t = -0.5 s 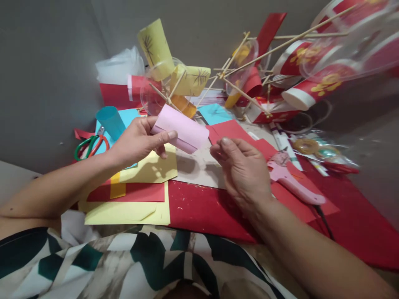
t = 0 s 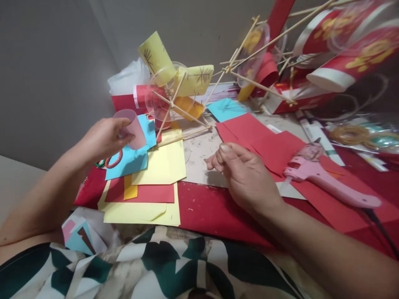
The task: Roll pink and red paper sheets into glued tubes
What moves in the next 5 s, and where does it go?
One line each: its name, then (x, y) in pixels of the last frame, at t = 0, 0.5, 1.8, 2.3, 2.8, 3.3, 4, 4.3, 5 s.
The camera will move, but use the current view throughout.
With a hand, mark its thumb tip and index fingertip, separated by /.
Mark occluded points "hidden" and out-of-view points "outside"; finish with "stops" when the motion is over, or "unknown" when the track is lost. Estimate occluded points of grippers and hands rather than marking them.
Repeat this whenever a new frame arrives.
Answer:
pink paper tube: (132, 130) (127, 142) (125, 123) stops
left hand: (132, 140)/(120, 139) (132, 148)/(130, 142) (119, 114)/(116, 113) (125, 111)/(121, 108) (120, 109)/(118, 111) (110, 89)/(110, 98) (225, 165)/(222, 143) (212, 156)/(213, 157) (206, 144)/(204, 152)
right hand: (220, 145)/(221, 168) (213, 145)/(219, 170) (204, 153)/(215, 178) (203, 155)/(210, 177) (200, 158)/(209, 179) (196, 159)/(205, 174) (211, 143)/(214, 166) (212, 143)/(202, 157) (216, 139)/(199, 145)

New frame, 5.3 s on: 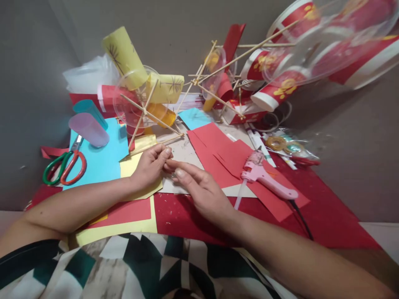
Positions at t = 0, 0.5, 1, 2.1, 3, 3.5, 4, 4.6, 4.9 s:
pink hot glue gun: (264, 176) (264, 176) (264, 176) (264, 176) (264, 176) (263, 175) outside (308, 169) (312, 161)
red paper sheet: (263, 189) (263, 189) (263, 189) (263, 189) (263, 189) (263, 189) (301, 162) (254, 176) (225, 162)
left hand: (174, 150)/(170, 160) (181, 157)/(172, 173) (176, 169)/(181, 162) (184, 164)/(185, 164) (184, 167)/(186, 168) (182, 180)/(186, 176) (206, 189)/(205, 181) (231, 160)/(229, 170) (200, 153)/(195, 161)
right hand: (176, 168)/(163, 163) (244, 149)/(247, 141) (244, 140)/(245, 152) (231, 149)/(232, 152) (260, 179)/(265, 170) (261, 181)/(268, 172) (365, 172)/(311, 160) (298, 173)/(278, 170) (303, 167)/(296, 160)

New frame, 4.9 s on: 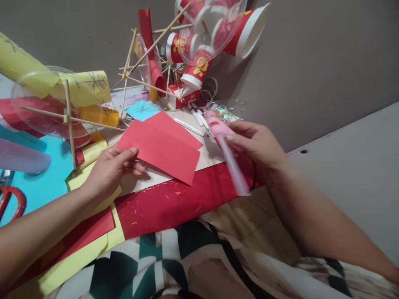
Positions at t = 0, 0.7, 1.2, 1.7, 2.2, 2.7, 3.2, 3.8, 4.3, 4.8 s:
pink hot glue gun: (219, 130) (197, 139) (203, 145) stops
red paper sheet: (163, 151) (118, 176) (136, 188) (128, 169) (126, 175) (135, 180) (121, 168) (125, 167) (125, 172) (114, 176)
left hand: (141, 150)/(139, 159) (94, 161)/(78, 170) (118, 172)/(124, 161) (119, 163)/(122, 158) (116, 170)/(117, 160) (123, 177)/(123, 166) (118, 172)/(110, 163) (123, 170)/(116, 160) (118, 170)/(118, 171) (112, 172)/(112, 182)
right hand: (220, 136)/(218, 131) (191, 146)/(189, 122) (151, 194)/(141, 194) (131, 166)/(135, 176) (132, 178)/(149, 180) (137, 174)/(155, 174) (147, 147)/(148, 142) (149, 159)/(148, 162) (140, 173)/(143, 168) (140, 177)/(147, 168)

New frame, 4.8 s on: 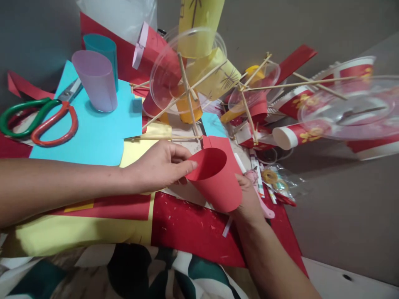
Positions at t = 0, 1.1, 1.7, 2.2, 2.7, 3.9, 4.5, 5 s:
red paper sheet: (215, 179) (207, 171) (213, 161) (208, 173) (213, 190) (213, 186) (231, 169) (216, 169)
left hand: (197, 167)/(194, 177) (194, 168)/(190, 174) (202, 161)/(202, 164) (207, 168)/(202, 161) (215, 180)/(199, 174) (191, 182)/(201, 185) (216, 171)/(209, 165) (202, 168)/(195, 172)
right hand: (210, 189)/(215, 182) (221, 176)/(220, 195) (243, 180)/(238, 196) (226, 181)/(228, 191) (222, 196)/(225, 195) (231, 187)/(223, 192) (244, 176)/(240, 195) (233, 176)/(228, 184)

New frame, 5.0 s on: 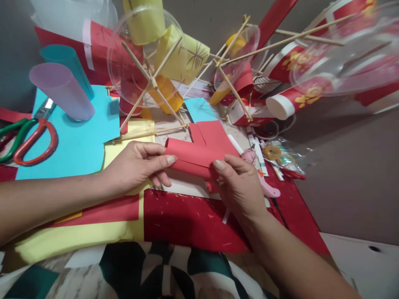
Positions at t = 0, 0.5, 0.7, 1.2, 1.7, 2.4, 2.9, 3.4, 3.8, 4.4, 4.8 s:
left hand: (178, 160)/(171, 166) (179, 162)/(174, 168) (179, 162)/(173, 169) (175, 160)/(172, 164) (178, 166)/(175, 170) (175, 151)/(173, 161) (175, 151)/(172, 161) (174, 152)/(171, 159) (175, 163)/(172, 162) (179, 159)/(167, 153) (177, 157)/(169, 156)
right hand: (213, 162)/(212, 171) (213, 152)/(219, 164) (216, 150)/(218, 157) (215, 156)/(225, 171) (208, 155)/(217, 174) (212, 158)/(216, 180) (200, 164)/(208, 179) (202, 166)/(207, 173) (214, 154)/(223, 170) (215, 159)/(215, 167) (221, 158)/(222, 179)

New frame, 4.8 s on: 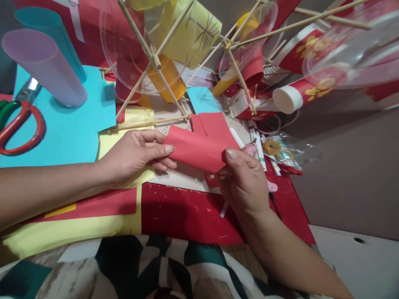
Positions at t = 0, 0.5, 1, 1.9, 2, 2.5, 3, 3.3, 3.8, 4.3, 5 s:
red paper sheet: (195, 150) (195, 150) (195, 152) (195, 148) (198, 143) (205, 149) (197, 144) (195, 147) (192, 147) stops
left hand: (178, 149)/(169, 148) (176, 148)/(170, 148) (178, 149)/(173, 148) (180, 149)/(177, 148) (181, 150)/(180, 151) (165, 184)/(179, 190) (179, 156)/(177, 155) (182, 155)/(176, 155) (176, 149)/(173, 150) (174, 142)/(175, 146) (176, 145)/(177, 146)
right hand: (225, 151)/(224, 173) (208, 161)/(206, 160) (211, 159)/(210, 174) (206, 163)/(204, 170) (206, 163)/(205, 168) (207, 165)/(214, 156) (217, 154)/(216, 168) (218, 153)/(222, 173) (222, 152)/(223, 173) (200, 164)/(201, 158) (203, 159)/(207, 167)

